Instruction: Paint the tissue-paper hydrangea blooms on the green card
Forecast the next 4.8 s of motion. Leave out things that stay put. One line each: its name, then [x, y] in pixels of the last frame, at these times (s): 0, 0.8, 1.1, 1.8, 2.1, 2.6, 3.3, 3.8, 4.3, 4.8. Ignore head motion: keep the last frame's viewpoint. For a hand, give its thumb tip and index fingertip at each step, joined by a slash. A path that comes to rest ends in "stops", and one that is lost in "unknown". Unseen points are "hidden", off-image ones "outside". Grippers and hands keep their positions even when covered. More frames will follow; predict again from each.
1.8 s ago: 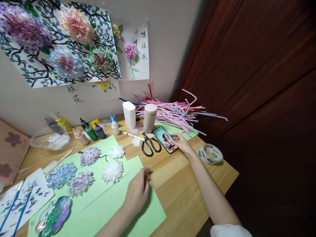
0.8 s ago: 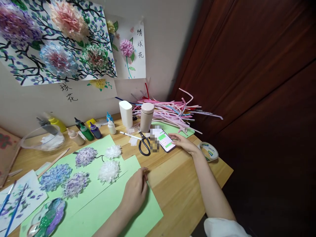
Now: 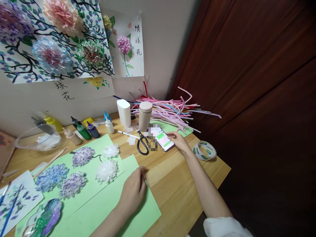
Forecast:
left hand: [142, 178]/[146, 172] [142, 178]/[146, 172] [142, 179]/[147, 172] [141, 181]/[147, 175] [145, 179]/[150, 181] [141, 181]/[141, 189] [147, 163]/[148, 164] [147, 163]/[148, 168] stops
right hand: [166, 137]/[166, 134] [168, 133]/[164, 131] [165, 136]/[159, 133] [169, 133]/[163, 134] [161, 140]/[155, 144] [173, 146]/[168, 141] [167, 137]/[163, 132] [164, 133]/[160, 131] [165, 134]/[161, 133] [168, 133]/[162, 132]

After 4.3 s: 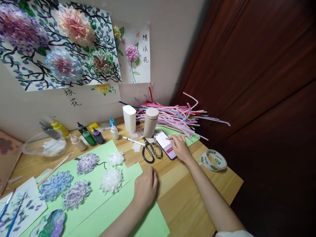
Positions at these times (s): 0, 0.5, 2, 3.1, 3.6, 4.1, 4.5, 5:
blue paintbrush: [17, 213] [17, 213] [17, 213] [14, 221] [29, 224] [41, 227] [49, 229] [52, 221]
left hand: [153, 172]/[154, 177] [153, 172]/[154, 177] outside outside outside outside outside outside
right hand: [171, 141]/[167, 140] [174, 140]/[168, 139] [99, 189]/[92, 193] outside unknown

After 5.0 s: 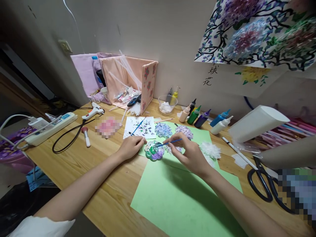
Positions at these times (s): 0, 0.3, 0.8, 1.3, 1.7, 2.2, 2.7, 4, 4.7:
blue paintbrush: [168, 143] [187, 132] [185, 131] [182, 133] [180, 132] [187, 127] [185, 129] [193, 126] [189, 127]
right hand: [169, 146]/[169, 144] [185, 136]/[187, 133] [187, 131]/[187, 130] [186, 130]/[187, 130] [184, 130]/[185, 130] [187, 127]/[189, 127] [189, 127]/[190, 127] [196, 125]/[198, 123] [189, 126]/[191, 125]

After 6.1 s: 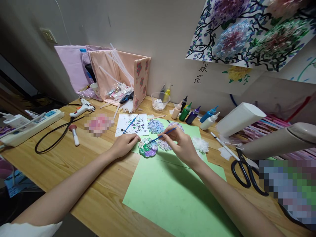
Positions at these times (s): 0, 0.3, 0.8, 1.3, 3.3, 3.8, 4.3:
blue paintbrush: [162, 136] [174, 125] [206, 154] [200, 150] [201, 140] [184, 138] [183, 132]
right hand: [162, 136]/[164, 135] [179, 124]/[180, 123] [220, 150]/[218, 149] [214, 147]/[213, 146] [219, 132]/[219, 133] [193, 132]/[193, 131] [184, 133]/[184, 131]

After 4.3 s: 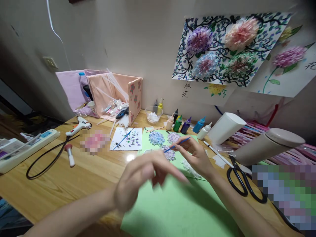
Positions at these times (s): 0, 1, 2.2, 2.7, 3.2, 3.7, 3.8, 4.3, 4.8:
blue paintbrush: [175, 146] [180, 139] [177, 139] [178, 140] [171, 150] [171, 150] [170, 150] [170, 150] [183, 139]
left hand: [142, 152]/[150, 161] [140, 143]/[142, 152] stops
right hand: [177, 147]/[176, 144] [183, 141]/[183, 138] [181, 138]/[182, 137] [182, 136]/[184, 136] [173, 150]/[173, 148] [173, 149]/[173, 148] [172, 149]/[172, 149] [172, 149]/[173, 148] [186, 137]/[187, 137]

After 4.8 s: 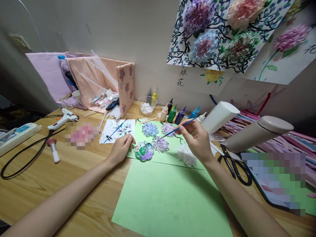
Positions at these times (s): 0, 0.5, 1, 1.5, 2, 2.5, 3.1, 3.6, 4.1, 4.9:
blue paintbrush: [177, 129] [168, 135] [168, 135] [166, 136] [167, 134] [166, 138] [160, 143] [161, 143] [164, 140] [158, 145]
right hand: [179, 127]/[181, 127] [170, 134]/[170, 134] [169, 136]/[168, 135] [168, 135]/[168, 134] [168, 135]/[167, 134] [168, 139]/[166, 137] [163, 144]/[161, 142] [163, 143]/[161, 141] [166, 141]/[165, 139] [160, 147]/[158, 145]

